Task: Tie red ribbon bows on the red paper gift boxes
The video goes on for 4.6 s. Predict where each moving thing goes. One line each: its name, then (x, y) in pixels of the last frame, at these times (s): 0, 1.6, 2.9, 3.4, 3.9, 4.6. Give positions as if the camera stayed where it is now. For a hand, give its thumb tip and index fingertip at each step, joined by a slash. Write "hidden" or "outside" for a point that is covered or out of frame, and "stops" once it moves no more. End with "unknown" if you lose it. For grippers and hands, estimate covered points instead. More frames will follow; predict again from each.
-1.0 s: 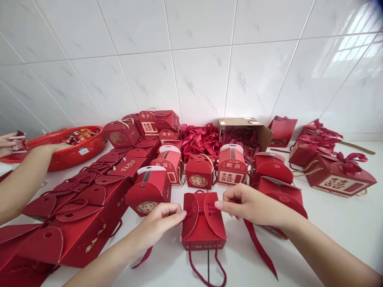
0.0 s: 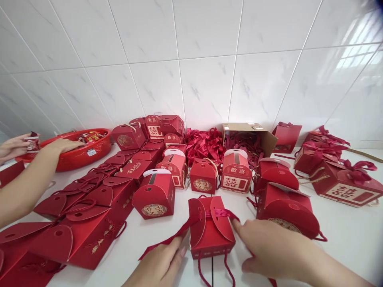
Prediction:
red satin ribbon: (215, 213) (208, 205) (210, 195) (207, 213) (205, 211) (206, 218)
right hand: (249, 263)/(235, 240) (261, 148)/(256, 155) (268, 182)/(263, 186) (253, 186)/(242, 180) (213, 234)/(205, 198) (226, 214)/(241, 211)

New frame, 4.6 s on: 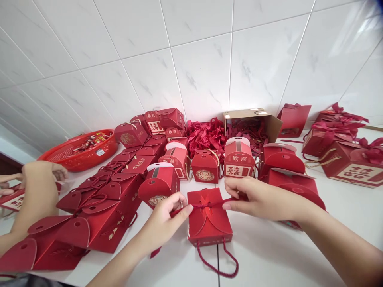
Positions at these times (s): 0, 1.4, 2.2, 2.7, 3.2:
red satin ribbon: (206, 205) (210, 197) (205, 205) stops
left hand: (191, 204)/(184, 209) (203, 207)/(218, 202) (186, 204)/(185, 209) (189, 208)/(182, 216) (194, 204)/(182, 214)
right hand: (225, 201)/(239, 197) (217, 209)/(221, 211) (229, 207)/(236, 209) (235, 202)/(239, 208) (225, 194)/(232, 201)

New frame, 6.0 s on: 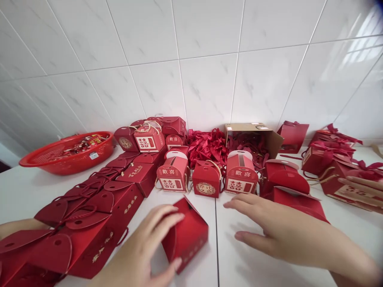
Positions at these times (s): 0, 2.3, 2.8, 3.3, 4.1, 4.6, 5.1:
red gift box without cord handles: (186, 234) (221, 228) (221, 228) (221, 228) (215, 224) (215, 228) (214, 224)
red satin ribbon: hidden (275, 218) (290, 219) (333, 220) (278, 260) (276, 262) (242, 253)
right hand: (240, 241)/(223, 211) (294, 143)/(293, 141) (309, 138)/(314, 135) (363, 135)/outside (239, 204)/(238, 216) (230, 207)/(236, 223) (230, 200)/(222, 198)

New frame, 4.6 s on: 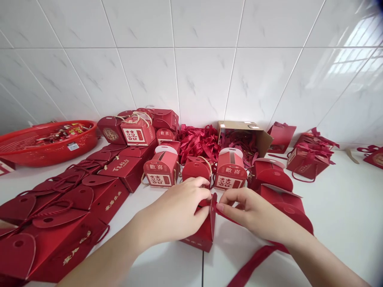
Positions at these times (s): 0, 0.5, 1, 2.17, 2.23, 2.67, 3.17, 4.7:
red gift box without cord handles: (200, 226) (199, 222) (196, 215) (215, 232) (215, 233) (214, 228) (205, 227) (205, 227)
red satin ribbon: (257, 257) (226, 250) (244, 220) (220, 232) (219, 232) (207, 211) (213, 209) (206, 209)
left hand: (205, 205)/(208, 211) (212, 187)/(213, 196) (190, 195)/(184, 195) (207, 209)/(202, 200) (207, 203)/(201, 202) (178, 196)/(169, 204) unknown
right hand: (217, 205)/(222, 220) (217, 197)/(210, 195) (280, 194)/(285, 224) (213, 204)/(219, 220) (213, 204)/(220, 220) (219, 201)/(216, 206) (241, 211)/(249, 211) (285, 172)/(279, 187)

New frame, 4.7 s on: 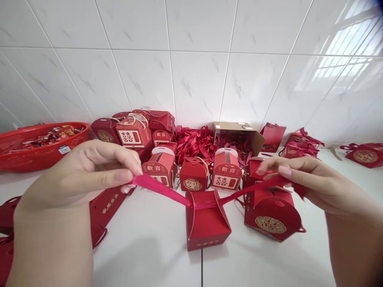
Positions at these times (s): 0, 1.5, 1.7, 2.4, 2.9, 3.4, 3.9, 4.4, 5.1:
red gift box without cord handles: (207, 221) (207, 221) (207, 221) (207, 221) (207, 221) (202, 222) (201, 217) (200, 219) (200, 227)
red satin ribbon: (205, 205) (199, 205) (194, 210) (195, 166) (201, 168) (201, 199) (198, 205) (198, 204) (200, 212)
left hand: (129, 172)/(135, 177) (172, 126)/(175, 125) (180, 127)/(179, 113) (192, 160)/(194, 142) (194, 167)/(198, 144) (139, 191)/(148, 185) (138, 203)/(144, 207) (191, 208)/(187, 202) (191, 215)/(190, 202)
right hand: (276, 168)/(271, 182) (242, 151)/(239, 142) (226, 143)/(236, 114) (211, 161)/(199, 164) (222, 174)/(206, 166) (265, 180)/(278, 190) (270, 180)/(270, 177) (215, 206)/(208, 191) (203, 234)/(207, 210)

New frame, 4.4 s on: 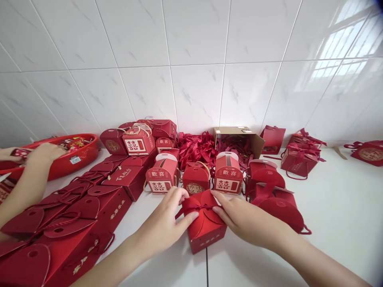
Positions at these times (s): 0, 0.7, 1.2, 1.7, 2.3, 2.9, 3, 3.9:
red gift box without cord handles: (203, 221) (203, 228) (202, 226) (204, 225) (211, 225) (211, 237) stops
red satin ribbon: (202, 206) (203, 214) (203, 214) (203, 207) (208, 205) (213, 219) (213, 220) (208, 223)
left hand: (194, 210)/(190, 204) (194, 216)/(194, 204) (186, 210)/(180, 208) (190, 213)/(193, 224) (196, 216)/(207, 207) (206, 221)/(214, 233) (207, 221)/(214, 234) (195, 215)/(189, 227)
right hand: (217, 208)/(211, 193) (207, 235)/(210, 212) (231, 220)/(245, 211) (211, 199)/(218, 216) (212, 217)/(217, 221) (221, 242)/(226, 232) (221, 243)/(223, 232) (228, 221)/(234, 226)

